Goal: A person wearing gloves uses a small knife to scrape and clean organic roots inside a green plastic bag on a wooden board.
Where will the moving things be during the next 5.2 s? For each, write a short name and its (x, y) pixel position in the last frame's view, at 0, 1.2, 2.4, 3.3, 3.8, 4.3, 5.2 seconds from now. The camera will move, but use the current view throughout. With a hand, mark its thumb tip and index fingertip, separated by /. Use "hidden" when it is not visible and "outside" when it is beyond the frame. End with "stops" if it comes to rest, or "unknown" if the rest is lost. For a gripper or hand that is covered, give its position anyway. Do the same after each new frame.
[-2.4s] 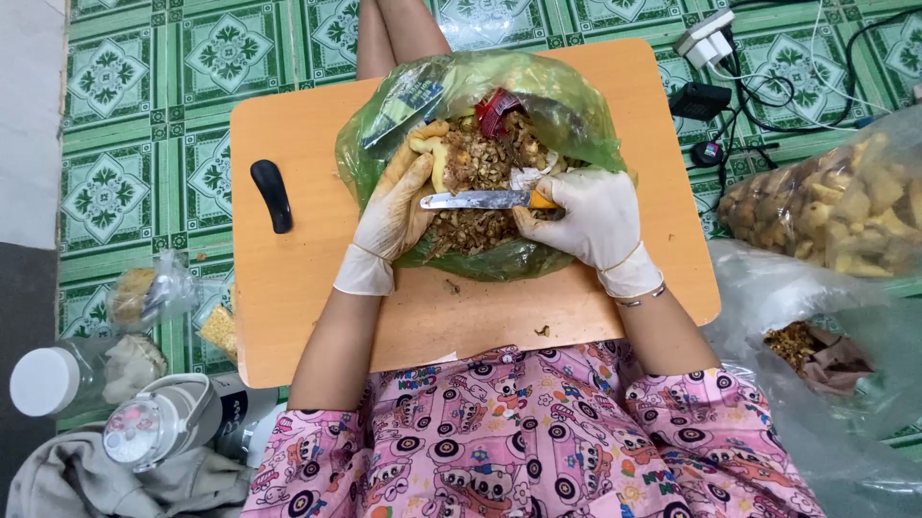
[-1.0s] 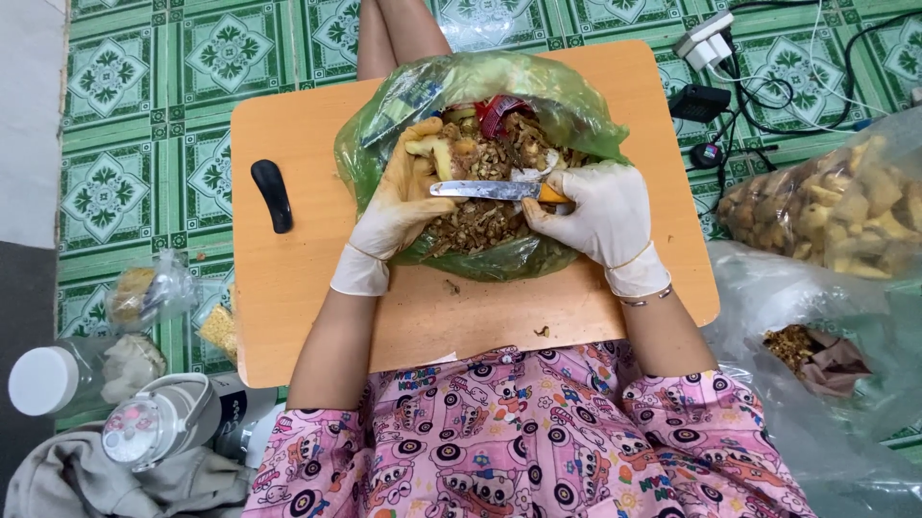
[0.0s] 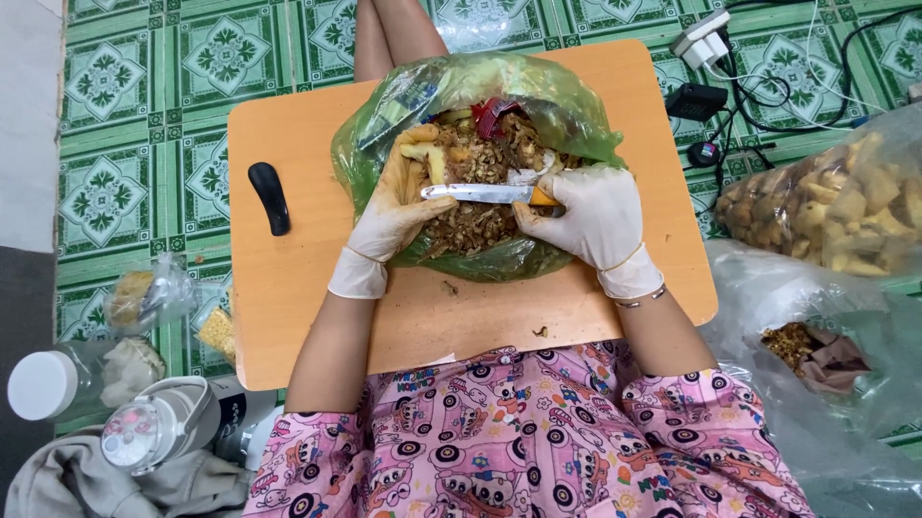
small knife with orange handle: (493, 193) (497, 187) (495, 188) (493, 184) (492, 183) (487, 185) (488, 154)
knobby ginger root: (431, 161) (429, 161) (426, 158) (424, 157) (424, 158) (422, 159) (413, 154)
left hand: (456, 200)/(432, 134) (452, 191)/(429, 134) (400, 155)/(428, 127) (452, 194)/(441, 146) (453, 196)/(437, 122) (453, 187)/(425, 139) (449, 174)/(415, 121)
right hand: (515, 205)/(561, 209) (523, 197)/(568, 208) (519, 199)/(565, 207) (517, 197)/(563, 206) (516, 196)/(561, 205) (512, 198)/(557, 208) (509, 186)/(538, 196)

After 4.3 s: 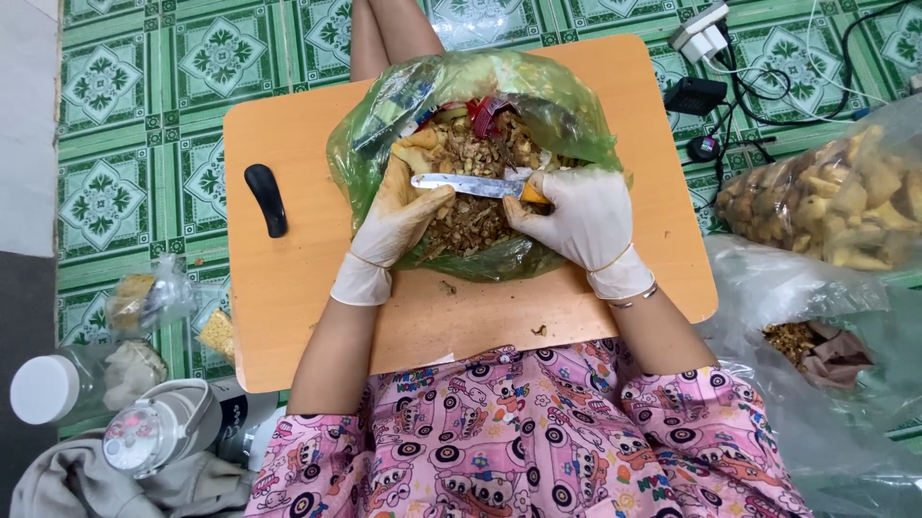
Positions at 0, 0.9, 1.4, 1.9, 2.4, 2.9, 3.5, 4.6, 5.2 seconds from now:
small knife with orange handle: (483, 187) (484, 156) (475, 173) (477, 180) (499, 205) (514, 195) (502, 204) (548, 198) (532, 181)
knobby ginger root: (418, 161) (409, 156) (410, 159) (409, 166) (441, 174) (449, 166) (445, 178) (448, 167) (452, 167)
left hand: (450, 189)/(421, 141) (445, 176)/(411, 123) (442, 167)/(417, 125) (430, 167)/(409, 137) (476, 184)/(465, 149) (469, 182)/(455, 137) (472, 190)/(459, 147) (428, 170)/(442, 131) (433, 165)/(451, 132)
right hand: (508, 199)/(553, 208) (505, 187)/(534, 197) (500, 193)/(535, 207) (498, 201)/(538, 220) (514, 236)/(540, 268) (527, 226)/(537, 262) (519, 236)/(537, 259) (550, 238)/(562, 215) (546, 224)/(555, 199)

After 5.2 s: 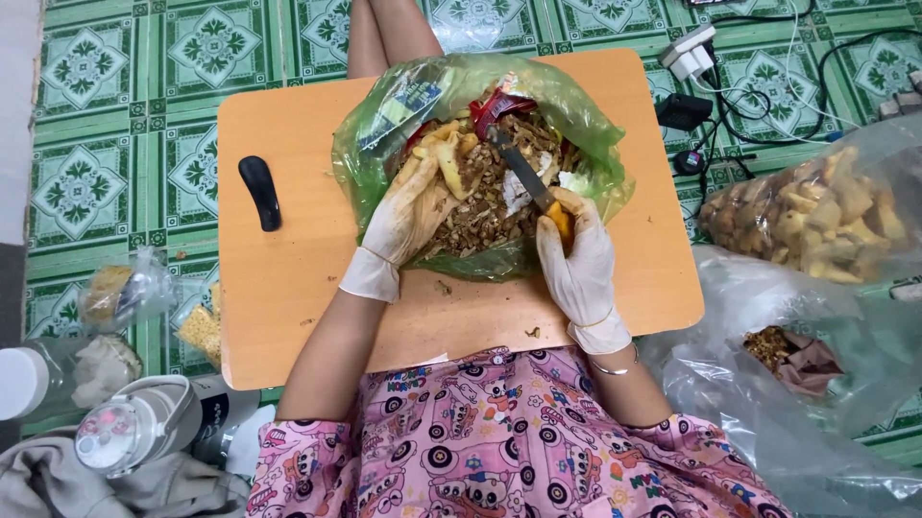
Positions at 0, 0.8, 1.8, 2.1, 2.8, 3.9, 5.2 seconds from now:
small knife with orange handle: (529, 178) (491, 221) stops
knobby ginger root: (448, 161) (447, 169) (455, 176) (454, 176) (454, 180) (451, 179) (448, 185)
left hand: (429, 158)/(448, 125) (431, 153)/(441, 132) (468, 197)/(463, 144) (471, 215)/(458, 147) (476, 206)/(466, 153) (475, 213)/(464, 156) (469, 211)/(464, 163)
right hand: (541, 222)/(551, 197) (504, 239)/(535, 236) (511, 234)/(539, 234) (510, 232)/(540, 248) (509, 230)/(541, 247) (510, 231)/(544, 252) (510, 231)/(547, 255)

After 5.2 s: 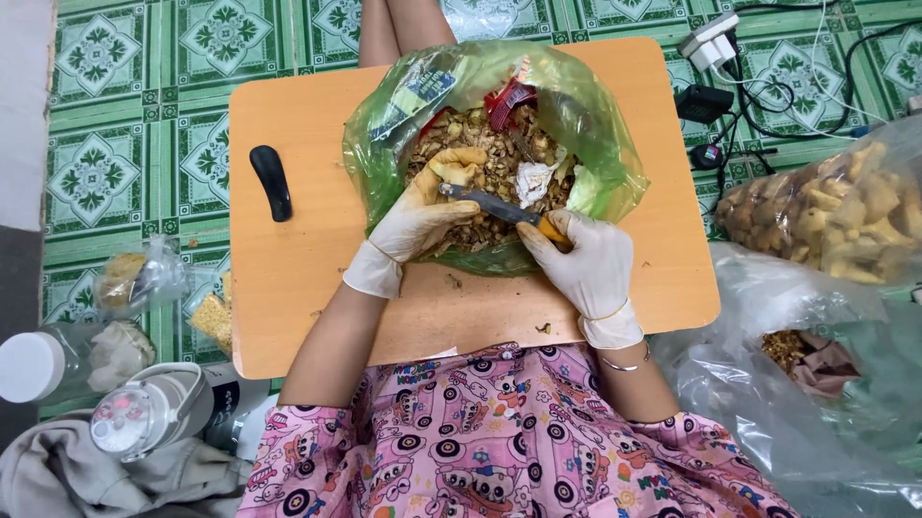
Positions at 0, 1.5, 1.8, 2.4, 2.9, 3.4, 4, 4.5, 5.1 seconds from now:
small knife with orange handle: (503, 210) (503, 212) (512, 202) (530, 188) (530, 187) (544, 182) (536, 183) stops
knobby ginger root: (457, 177) (453, 180) (454, 185) (459, 179) (464, 182) (461, 172) (458, 167) (455, 163) (440, 158)
left hand: (478, 204)/(473, 155) (478, 215)/(469, 166) (465, 201)/(464, 157) (470, 188)/(475, 147) (474, 197)/(471, 153) (461, 170)/(467, 139) (395, 130)/(461, 118) (436, 156)/(454, 122) (417, 141)/(411, 181)
right hand: (520, 225)/(558, 250) (521, 227)/(554, 247) (526, 222)/(556, 241) (543, 210)/(569, 235) (544, 208)/(570, 230) (554, 205)/(573, 227) (550, 207)/(570, 228) stops

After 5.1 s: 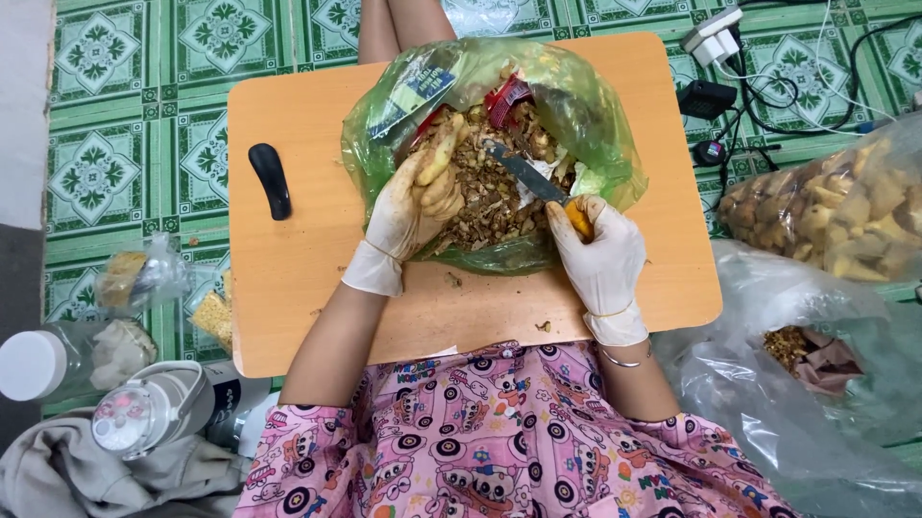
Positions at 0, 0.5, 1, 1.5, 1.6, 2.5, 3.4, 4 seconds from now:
small knife with orange handle: (537, 183) (499, 217) (497, 215) (497, 216) (496, 214) (475, 185) (458, 182) (466, 184)
knobby ginger root: (441, 155) (449, 164) (452, 171) (458, 170) (460, 170) (441, 157) (453, 164) (451, 164)
left hand: (418, 138)/(412, 179) (433, 145)/(463, 120) (431, 162)/(446, 136) (439, 160)/(455, 134) (441, 163)/(455, 136) (413, 138)/(453, 115) (425, 157)/(441, 134) (423, 156)/(443, 132)
right hand: (550, 204)/(571, 232) (520, 232)/(558, 243) (518, 231)/(556, 248) (517, 231)/(556, 245) (516, 231)/(555, 245) (509, 202)/(537, 199) (485, 191)/(521, 200) (495, 201)/(530, 202)

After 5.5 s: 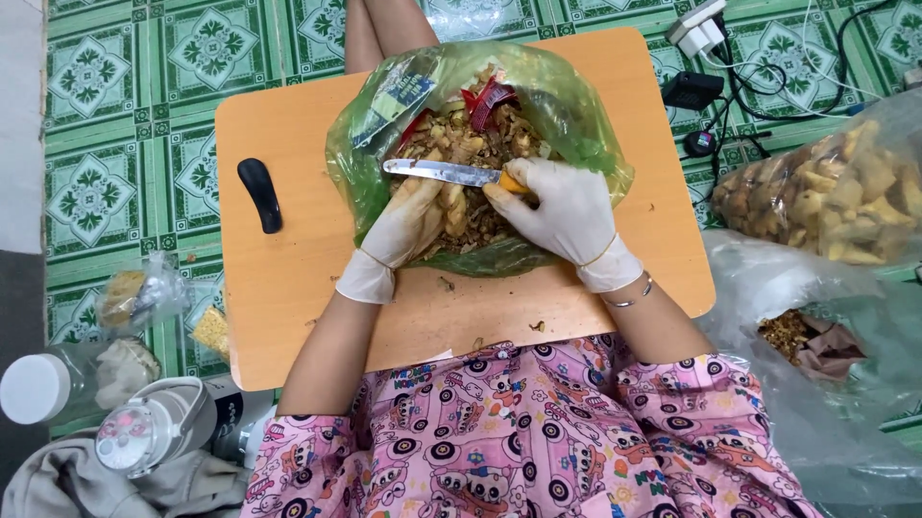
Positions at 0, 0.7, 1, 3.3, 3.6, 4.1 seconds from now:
left hand: (433, 176)/(448, 179) (426, 173)/(437, 150) (425, 173)/(438, 154) (423, 186)/(439, 166) (424, 179)/(437, 167) (428, 169)/(442, 153)

